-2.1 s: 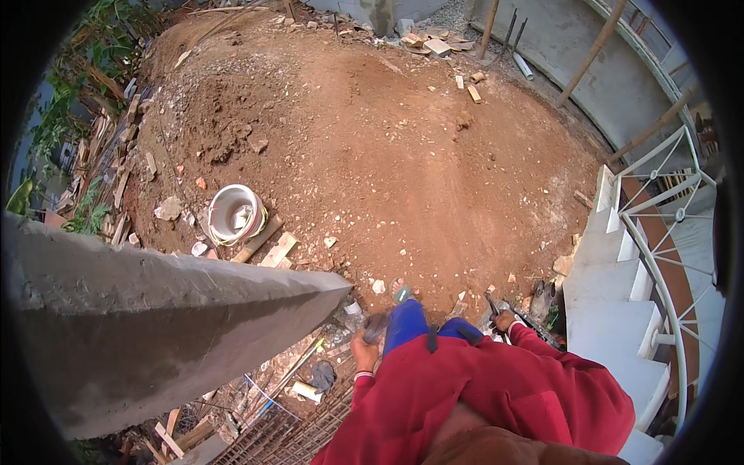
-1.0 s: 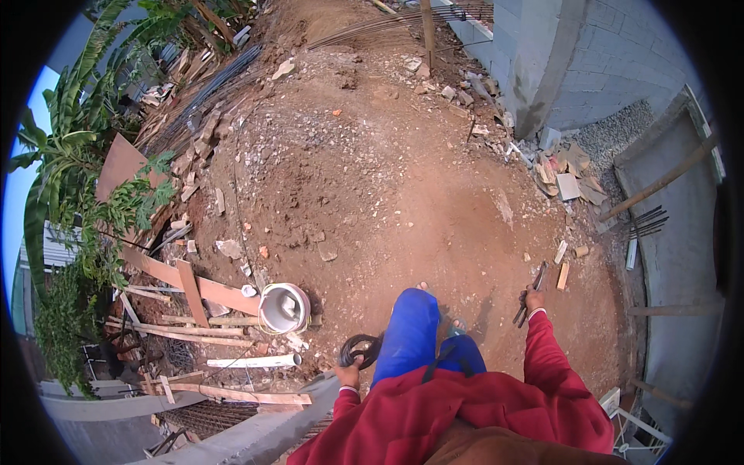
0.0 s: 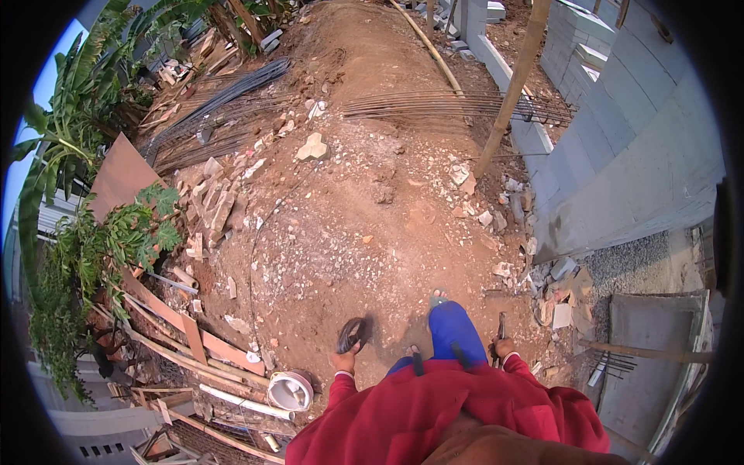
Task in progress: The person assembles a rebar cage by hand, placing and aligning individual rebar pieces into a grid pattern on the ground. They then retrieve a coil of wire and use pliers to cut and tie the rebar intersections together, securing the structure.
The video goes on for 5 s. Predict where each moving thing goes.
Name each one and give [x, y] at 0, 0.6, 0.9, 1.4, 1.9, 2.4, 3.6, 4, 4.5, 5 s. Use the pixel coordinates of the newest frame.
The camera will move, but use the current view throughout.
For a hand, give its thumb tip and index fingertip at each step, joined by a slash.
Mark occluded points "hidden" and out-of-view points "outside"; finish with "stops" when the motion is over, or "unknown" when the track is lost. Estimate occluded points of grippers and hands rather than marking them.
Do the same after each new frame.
folded bundle of tie wire: [353, 335] [362, 299] [358, 238] [344, 154] [365, 127] [369, 127] [345, 81] [325, 99] [254, 100] [225, 116]
dark metal pliers: [501, 331] [509, 241] [499, 199] [484, 147] [469, 76] [440, 69] [363, 32] [326, 44] [315, 67] [277, 74]
left hand: [359, 347]/[351, 344] [374, 304]/[367, 305] [368, 242]/[361, 246] [351, 158]/[344, 161] [374, 124]/[369, 132] [376, 124]/[372, 134] [348, 75]/[350, 84] [327, 93]/[332, 100] [254, 98]/[254, 102] [221, 117]/[220, 121]
right hand: [493, 339]/[493, 341] [503, 252]/[504, 260] [493, 207]/[496, 217] [483, 160]/[488, 162] [465, 79]/[471, 83] [442, 71]/[446, 75] [365, 34]/[367, 34] [326, 47]/[328, 48] [317, 68]/[321, 68] [276, 76]/[279, 76]

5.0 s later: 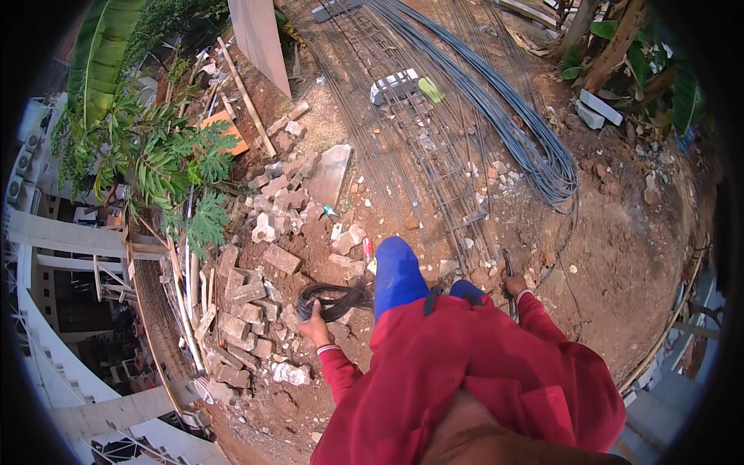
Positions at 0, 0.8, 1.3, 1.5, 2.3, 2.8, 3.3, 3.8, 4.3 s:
folded bundle of tie wire: [325, 301] [336, 109] [376, 70] [378, 61] outside outside outside outside outside
folded bundle of tie wire: hidden hidden hidden hidden hidden outside outside [374, 2] outside
dark metal pliers: [509, 272] [346, 99] [389, 59] [400, 49] [378, 17] [367, 8] [362, 4] [371, 5] [389, 2]
left hand: [316, 302]/[311, 301] [344, 121]/[340, 115] [371, 75]/[379, 78] [365, 58]/[373, 66] outside outside outside outside outside
right hand: [502, 275]/[502, 281] [338, 111]/[341, 95] [385, 68]/[388, 56] [392, 59]/[398, 47] [361, 22]/[377, 15] [355, 13]/[365, 7] [348, 11]/[355, 9] [358, 7]/[365, 7] outside

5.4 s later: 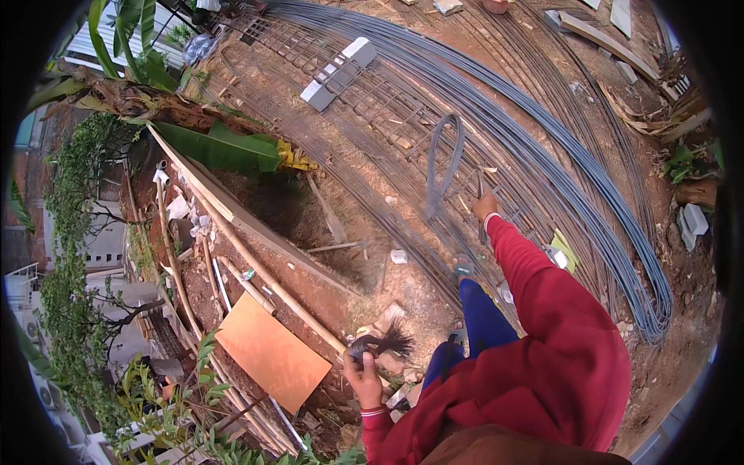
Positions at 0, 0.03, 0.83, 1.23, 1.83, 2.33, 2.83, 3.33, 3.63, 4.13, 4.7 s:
folded bundle of tie wire: [374, 344] [375, 343] [506, 377] [548, 414] [575, 423] [589, 388] [525, 417] [516, 419] [517, 396] [549, 374] [567, 372]
dark metal pliers: [480, 189] [482, 193] [511, 372] [552, 418] [596, 422] [575, 444] [560, 427] [541, 391] [540, 385] hidden hidden
left hand: [367, 351]/[367, 350] [371, 350]/[370, 347] [504, 402]/[508, 394] [543, 405]/[536, 400] [582, 399]/[581, 402] [604, 373]/[604, 375] [539, 399]/[541, 399] [522, 410]/[524, 399] [522, 388]/[524, 376] [552, 380]/[554, 373] [572, 365]/[572, 364]
right hand: [470, 200]/[477, 197] [473, 209]/[480, 206] [488, 376]/[516, 360] [537, 410]/[565, 408] [575, 438]/[591, 426] [570, 444]/[573, 440] [553, 433]/[555, 432] [535, 399]/[541, 393] [531, 375]/[537, 369] [562, 363]/[559, 356] [566, 395]/[565, 391]

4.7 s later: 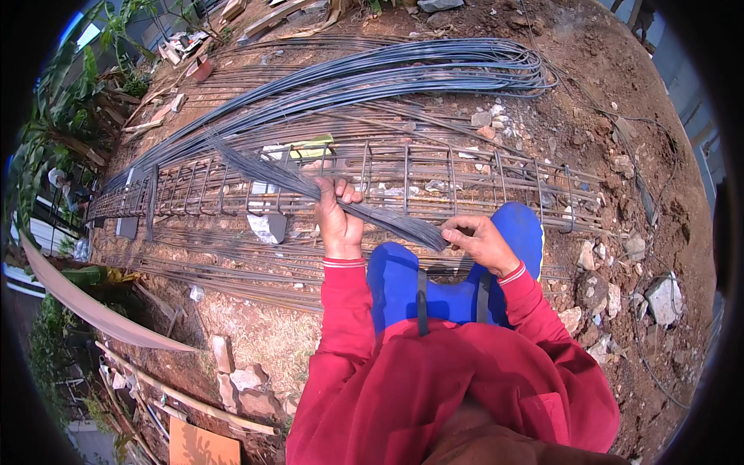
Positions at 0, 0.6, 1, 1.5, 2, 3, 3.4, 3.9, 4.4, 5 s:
folded bundle of tie wire: [337, 200] [340, 256] [340, 259] [341, 261] [339, 264] [332, 265] [338, 266] [326, 274] [300, 290] [309, 281]
thin strand of tie wire: hidden [393, 257] [392, 256] [394, 265] [395, 273] [386, 253] [392, 269] [399, 273] [391, 252] [380, 226]
left hand: [315, 180]/[331, 182] [306, 227]/[320, 227] [303, 232]/[317, 231] [304, 234]/[319, 234] [304, 233]/[318, 235] [290, 242]/[304, 241] [297, 241]/[311, 240] [294, 256]/[305, 257] [284, 280]/[294, 282] [352, 213]/[369, 214]
right hand: [444, 235]/[443, 236] [416, 253]/[418, 260] [416, 255]/[415, 257] [416, 263]/[418, 271] [416, 273]/[419, 280] [406, 254]/[408, 263] [409, 277]/[408, 276] [423, 269]/[428, 275] [644, 187]/[636, 181] [399, 247]/[393, 239]

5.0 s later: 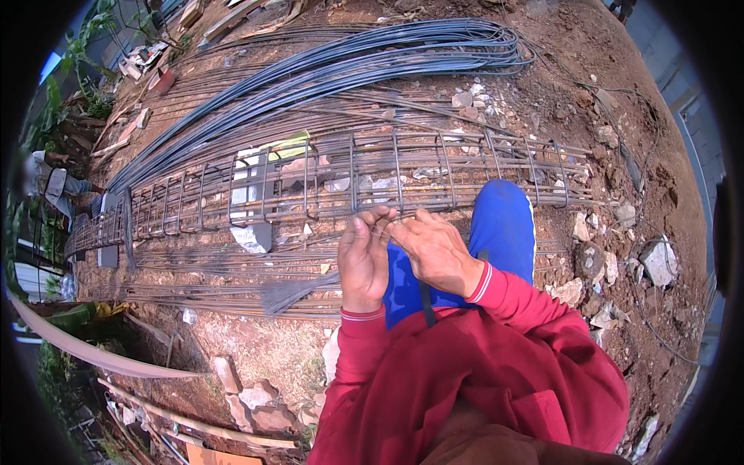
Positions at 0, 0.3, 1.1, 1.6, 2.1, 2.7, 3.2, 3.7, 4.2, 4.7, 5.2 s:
thin strand of tie wire: [386, 227] [406, 217] [505, 213] [528, 217] [503, 196] [486, 207] [477, 206] [487, 215] [496, 190] stops
left hand: [354, 216]/[372, 215] [348, 195]/[358, 202] [439, 129]/[458, 134] [512, 192]/[518, 206] [503, 201]/[510, 217] [493, 182]/[491, 162] [451, 159]/[459, 158] [473, 156]/[481, 153] [496, 176]/[498, 172] [500, 181]/[502, 173] [495, 180]/[498, 180]
right hand: [408, 246]/[401, 239] [434, 236]/[425, 228] [542, 262]/[533, 239] [540, 243]/[538, 233] [502, 184]/[499, 180] [493, 218]/[488, 216] [489, 232]/[481, 219] [499, 235]/[487, 238] [501, 198]/[493, 197] [505, 198]/[496, 191] [496, 207]/[487, 205]

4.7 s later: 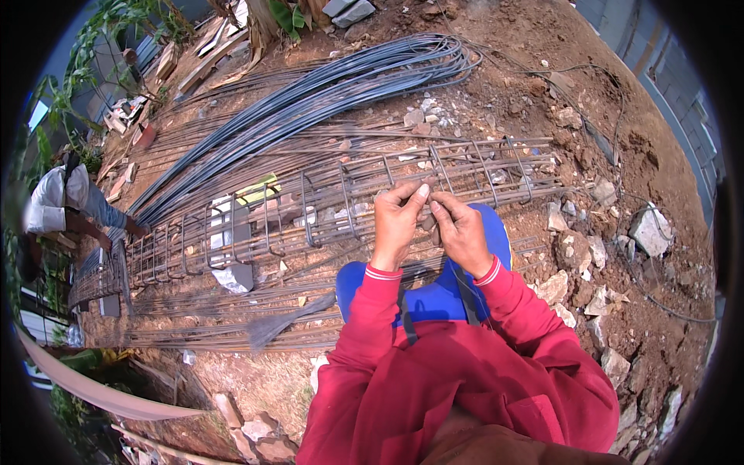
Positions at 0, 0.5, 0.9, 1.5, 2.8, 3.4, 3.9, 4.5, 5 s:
thin strand of tie wire: [428, 198] [427, 203] [412, 224] [402, 240] [406, 255] [385, 246] [394, 252] [385, 253] [385, 246]
left hand: [426, 189]/[430, 181] [421, 189]/[428, 188] [301, 182]/[306, 178] [370, 191]/[377, 190] [391, 196]/[397, 195] [330, 190]/[336, 186] [350, 208]/[362, 202] [339, 195]/[349, 193] [325, 210]/[332, 198]
right hand: [434, 205]/[427, 200] [429, 216]/[421, 216] [485, 255]/[480, 256] [422, 267]/[418, 254] [424, 267]/[423, 271] [421, 269]/[415, 280] [417, 257]/[414, 255] [414, 264]/[409, 264] [413, 267]/[408, 261]

